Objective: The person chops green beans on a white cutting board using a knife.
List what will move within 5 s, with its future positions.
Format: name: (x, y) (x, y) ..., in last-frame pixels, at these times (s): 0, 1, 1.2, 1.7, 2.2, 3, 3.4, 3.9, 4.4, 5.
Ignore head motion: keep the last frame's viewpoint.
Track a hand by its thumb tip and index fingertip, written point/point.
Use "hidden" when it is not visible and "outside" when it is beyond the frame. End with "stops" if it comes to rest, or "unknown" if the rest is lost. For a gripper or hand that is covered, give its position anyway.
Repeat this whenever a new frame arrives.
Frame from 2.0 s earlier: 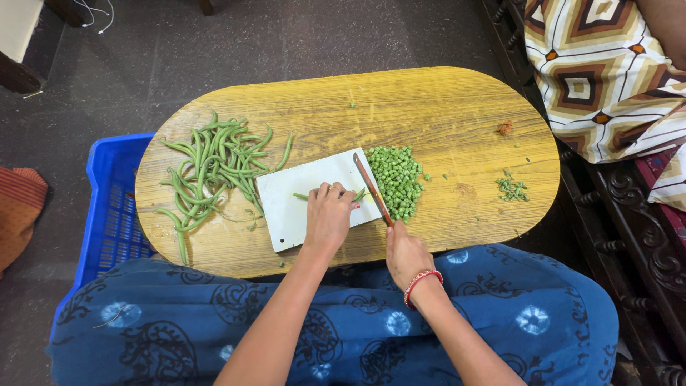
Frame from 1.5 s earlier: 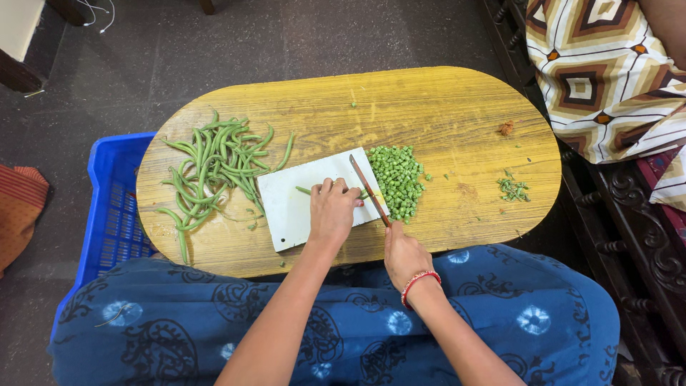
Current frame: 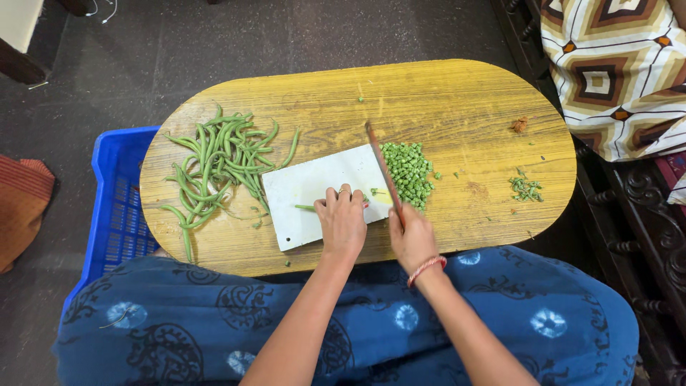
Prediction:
kitchen knife: (385, 172) (444, 171) (521, 136) (390, 174) (373, 184) (377, 202) (395, 192) (374, 188) (377, 199) (399, 185)
small bunch of green beans: (333, 206) (337, 203) (334, 203) (339, 184) stops
left hand: (358, 206)/(359, 201) (356, 211)/(364, 195) (353, 210)/(360, 199) (358, 191)/(362, 188) (360, 189)/(365, 178) (355, 189)/(359, 179) (361, 192)/(363, 184) (358, 187)/(363, 174) (361, 187)/(359, 178) (363, 190)/(361, 184)
right hand: (391, 211)/(398, 213) (443, 182)/(449, 180) (510, 182)/(516, 179) (405, 228)/(412, 191) (403, 255)/(391, 203) (402, 275)/(393, 223) (416, 264)/(408, 212) (401, 262)/(390, 210) (401, 273)/(393, 222) (414, 258)/(412, 208)

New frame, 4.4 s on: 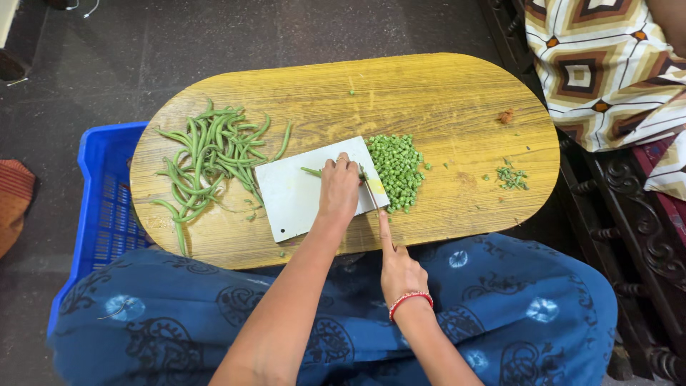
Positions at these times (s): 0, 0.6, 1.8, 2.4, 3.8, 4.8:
kitchen knife: (371, 192) (392, 178) (374, 189) (367, 175) (381, 185) (368, 175)
right hand: (395, 264)/(387, 214) (407, 249)/(405, 200) (395, 257)/(388, 206) (389, 244)/(380, 195) (387, 229)/(392, 196) (386, 235)/(387, 195)

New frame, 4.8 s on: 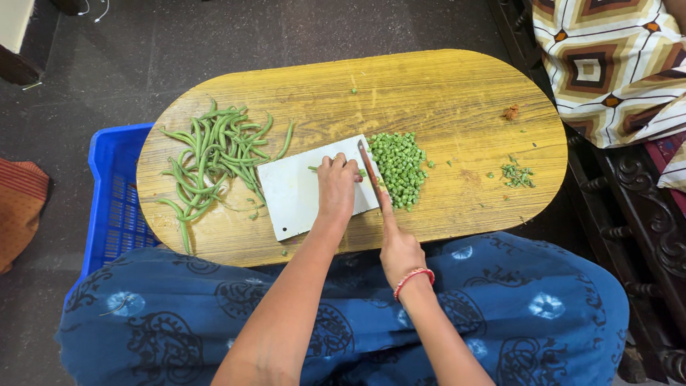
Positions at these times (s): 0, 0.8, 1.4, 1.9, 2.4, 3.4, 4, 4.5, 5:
kitchen knife: (371, 174) (370, 192) (366, 179) (360, 169) (365, 192) (370, 168) (375, 189) (375, 178) (366, 166)
right hand: (390, 233)/(390, 193) (394, 260)/(385, 209) (394, 254)/(382, 201) (387, 238)/(376, 190) (391, 261)/(383, 211) (398, 239)/(387, 189) (399, 260)/(389, 209) (404, 256)/(393, 203) (390, 237)/(379, 188)

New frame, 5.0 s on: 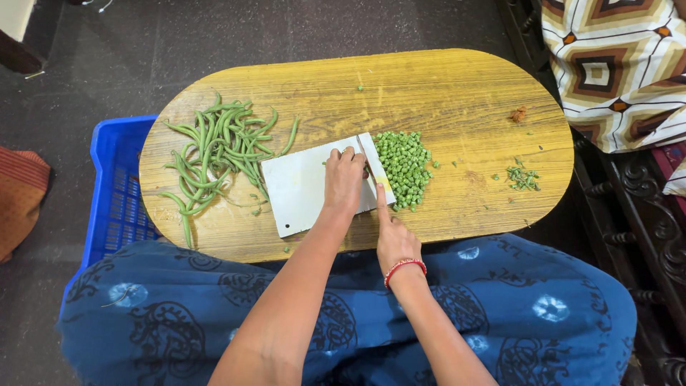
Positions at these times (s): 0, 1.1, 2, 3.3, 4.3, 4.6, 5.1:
kitchen knife: (369, 164) (370, 177) (366, 183) (372, 170) (370, 168) (374, 170) (368, 164)
left hand: (359, 172)/(360, 164) (348, 174)/(352, 167) (345, 167)/(349, 159) (360, 173)/(362, 170) stops
right hand: (392, 235)/(382, 186) (396, 252)/(385, 200) (388, 249)/(380, 201) (399, 243)/(388, 193) (391, 238)/(384, 190) (397, 241)/(387, 191) (393, 235)/(383, 187)

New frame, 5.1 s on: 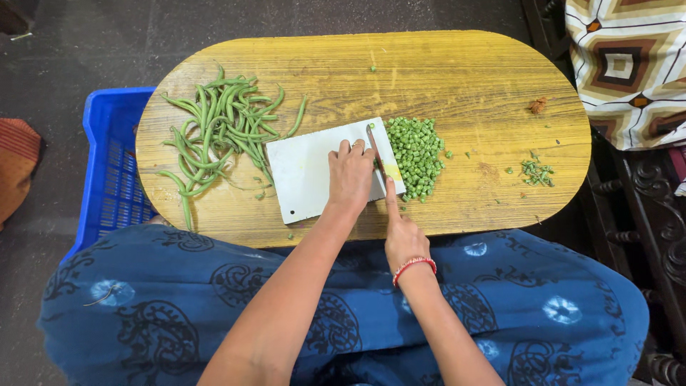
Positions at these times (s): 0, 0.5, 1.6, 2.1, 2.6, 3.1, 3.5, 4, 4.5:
kitchen knife: (377, 155) (375, 163) (367, 151) (375, 168) (371, 164) (363, 158) (370, 175) (371, 166) (364, 159)
left hand: (368, 167)/(370, 156) (362, 168)/(365, 158) (363, 170)/(364, 160) (363, 171)/(359, 163) (362, 172)/(362, 170) (360, 177)/(362, 172) stops
right hand: (400, 231)/(392, 180) (399, 232)/(391, 184) (391, 220)/(383, 171) (398, 242)/(391, 192) (396, 238)/(387, 189) (388, 228)/(380, 181) (402, 243)/(389, 197) (399, 241)/(388, 190) (387, 230)/(379, 182)

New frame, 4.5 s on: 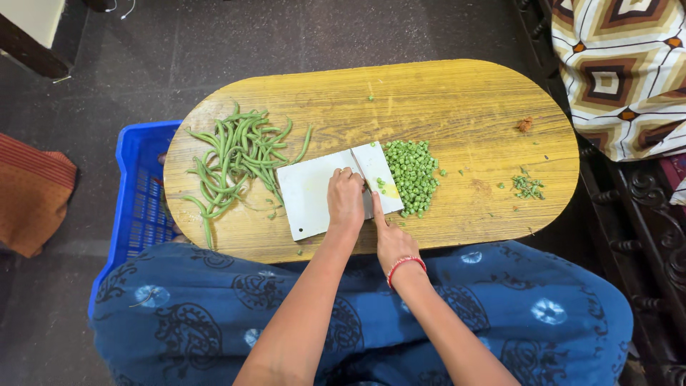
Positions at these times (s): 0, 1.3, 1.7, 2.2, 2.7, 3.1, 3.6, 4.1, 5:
kitchen knife: (362, 173) (361, 172) (362, 178) (368, 191) (363, 181) (357, 165) (363, 188) (365, 197) (397, 176)
right hand: (387, 238)/(377, 193) (389, 239)/(377, 193) (389, 245)/(378, 198) (396, 259)/(385, 213) (391, 250)/(379, 202) (380, 228)/(372, 184) (390, 256)/(379, 209) (395, 267)/(384, 219) (417, 246)/(409, 199)

